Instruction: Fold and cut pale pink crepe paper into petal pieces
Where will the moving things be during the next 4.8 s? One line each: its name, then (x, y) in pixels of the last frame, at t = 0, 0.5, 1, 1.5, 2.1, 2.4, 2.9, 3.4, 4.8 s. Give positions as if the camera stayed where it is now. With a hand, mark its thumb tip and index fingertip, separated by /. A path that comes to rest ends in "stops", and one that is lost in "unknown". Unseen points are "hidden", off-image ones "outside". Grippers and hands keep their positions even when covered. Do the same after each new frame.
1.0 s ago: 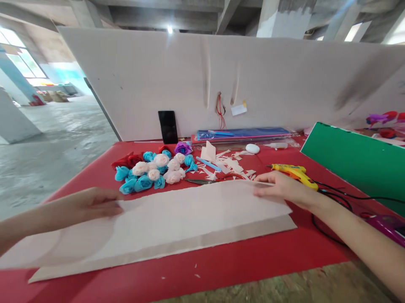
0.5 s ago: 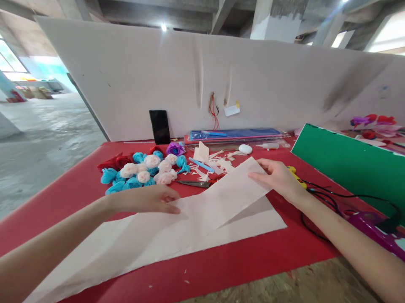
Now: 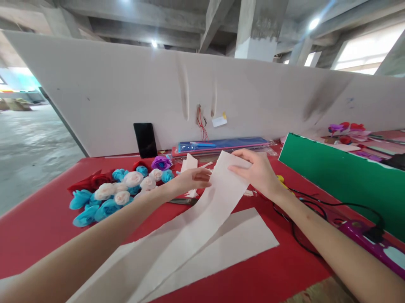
pale pink crepe paper strip: (171, 240) (181, 235) (185, 237) (185, 238) (189, 239) (188, 234) (185, 245) (186, 245) (217, 235)
left hand: (213, 186)/(215, 181) (219, 177)/(222, 176) (218, 175)/(222, 179) (223, 190)/(220, 187) (233, 199)/(224, 203) (231, 195)/(221, 199) (218, 217)/(205, 213) (219, 215)/(218, 211) (211, 285)/(235, 266)
right hand: (230, 167)/(230, 159) (237, 187)/(234, 186) (242, 195)/(228, 196) (242, 195)/(228, 198) (230, 196)/(231, 196) (230, 196)/(236, 201) (230, 213)/(238, 215) (230, 213)/(235, 217) (245, 247)/(252, 254)

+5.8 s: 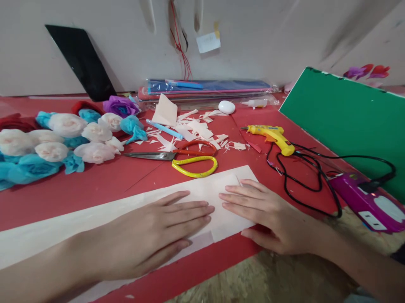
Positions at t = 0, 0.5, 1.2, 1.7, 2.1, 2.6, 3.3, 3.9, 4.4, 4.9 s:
left hand: (183, 238)/(216, 221) (183, 235)/(217, 222) (182, 235)/(217, 220) (183, 235)/(217, 223) (181, 235)/(215, 223) (183, 233)/(216, 222) (183, 234)/(217, 223) (183, 236)/(216, 225) (181, 239)/(217, 234) (180, 240)/(216, 235)
right hand: (242, 230)/(219, 207) (242, 232)/(220, 208) (242, 232)/(219, 208) (249, 245)/(223, 205) (257, 226)/(235, 196) (262, 236)/(235, 202) (267, 215)/(248, 213) (239, 196)/(235, 191) (255, 231)/(236, 194) (245, 197)/(237, 191)

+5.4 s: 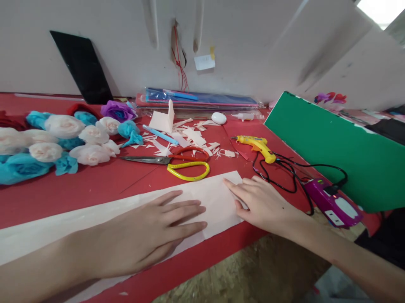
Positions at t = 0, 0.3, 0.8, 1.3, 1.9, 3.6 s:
pale pink crepe paper strip: (194, 213) (193, 213) (193, 213) (192, 213) (191, 213) (149, 202)
right hand: (238, 199)/(222, 180) (238, 200)/(221, 178) (239, 200)/(234, 204) (244, 231)/(237, 199) (232, 208)/(228, 187) (220, 149)/(218, 152)

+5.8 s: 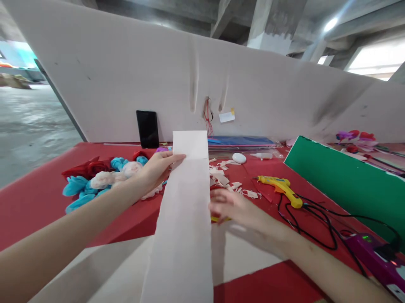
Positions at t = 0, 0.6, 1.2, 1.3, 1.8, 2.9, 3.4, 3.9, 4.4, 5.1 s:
pale pink crepe paper strip: (189, 213) (195, 221) (191, 218) (191, 218) (193, 223) (187, 225) (163, 226) (174, 264) (197, 269) (200, 274)
right hand: (206, 207)/(203, 202) (205, 136)/(199, 143) (209, 164)/(205, 162) (209, 164)/(205, 161) (217, 163)/(211, 160) (219, 159)/(207, 162) (244, 187)/(234, 186) (260, 276)/(241, 263) (262, 263)/(245, 252) (254, 276)/(227, 258)

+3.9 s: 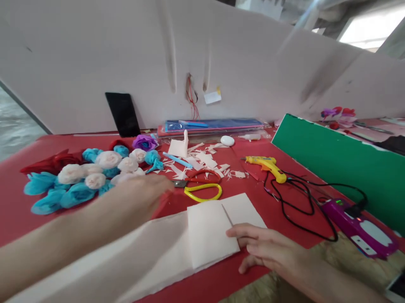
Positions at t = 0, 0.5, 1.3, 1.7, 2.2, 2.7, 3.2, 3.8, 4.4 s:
pale pink crepe paper strip: (158, 248) (185, 249) (188, 253) (188, 254) (190, 254) (184, 255) (181, 252) (182, 250) (184, 249)
left hand: (153, 197)/(170, 203) (169, 261)/(200, 243) (172, 261)/(195, 248) (171, 259)/(194, 247) (171, 258)/(193, 248) (170, 258)/(194, 248) (169, 267)/(196, 262) (166, 272)/(197, 267) (163, 269)/(196, 264)
right hand: (244, 247)/(228, 238) (246, 236)/(232, 228) (240, 247)/(215, 235) (247, 272)/(221, 242) (258, 261)/(238, 258) (241, 262)/(219, 243) (242, 264)/(220, 243) (249, 285)/(221, 247) (250, 285)/(225, 238)

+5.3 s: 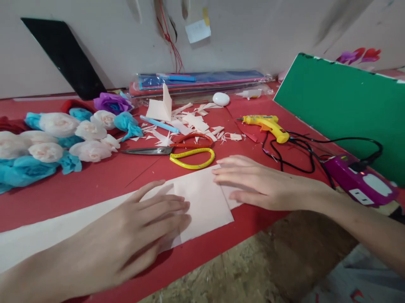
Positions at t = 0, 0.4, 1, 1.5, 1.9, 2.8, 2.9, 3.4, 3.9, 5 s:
pale pink crepe paper strip: (174, 219) (176, 222) (179, 221) (177, 225) (176, 226) (176, 226) (176, 226) (177, 226) (175, 228) (163, 221)
left hand: (159, 229)/(192, 226) (204, 210)/(222, 197) (198, 218)/(235, 217) (205, 213)/(221, 197) (201, 212)/(218, 183) (205, 211)/(229, 195) (206, 213)/(226, 195) (207, 216)/(227, 199) (219, 249)/(243, 217) (211, 193)/(214, 199)
right hand: (227, 198)/(211, 187) (226, 169)/(206, 158) (225, 175)/(209, 170) (226, 175)/(210, 172) (230, 164)/(218, 163) (231, 177)/(222, 187) (231, 176)/(223, 185) (229, 175)/(214, 181) (227, 174)/(214, 177) (231, 158)/(225, 166)

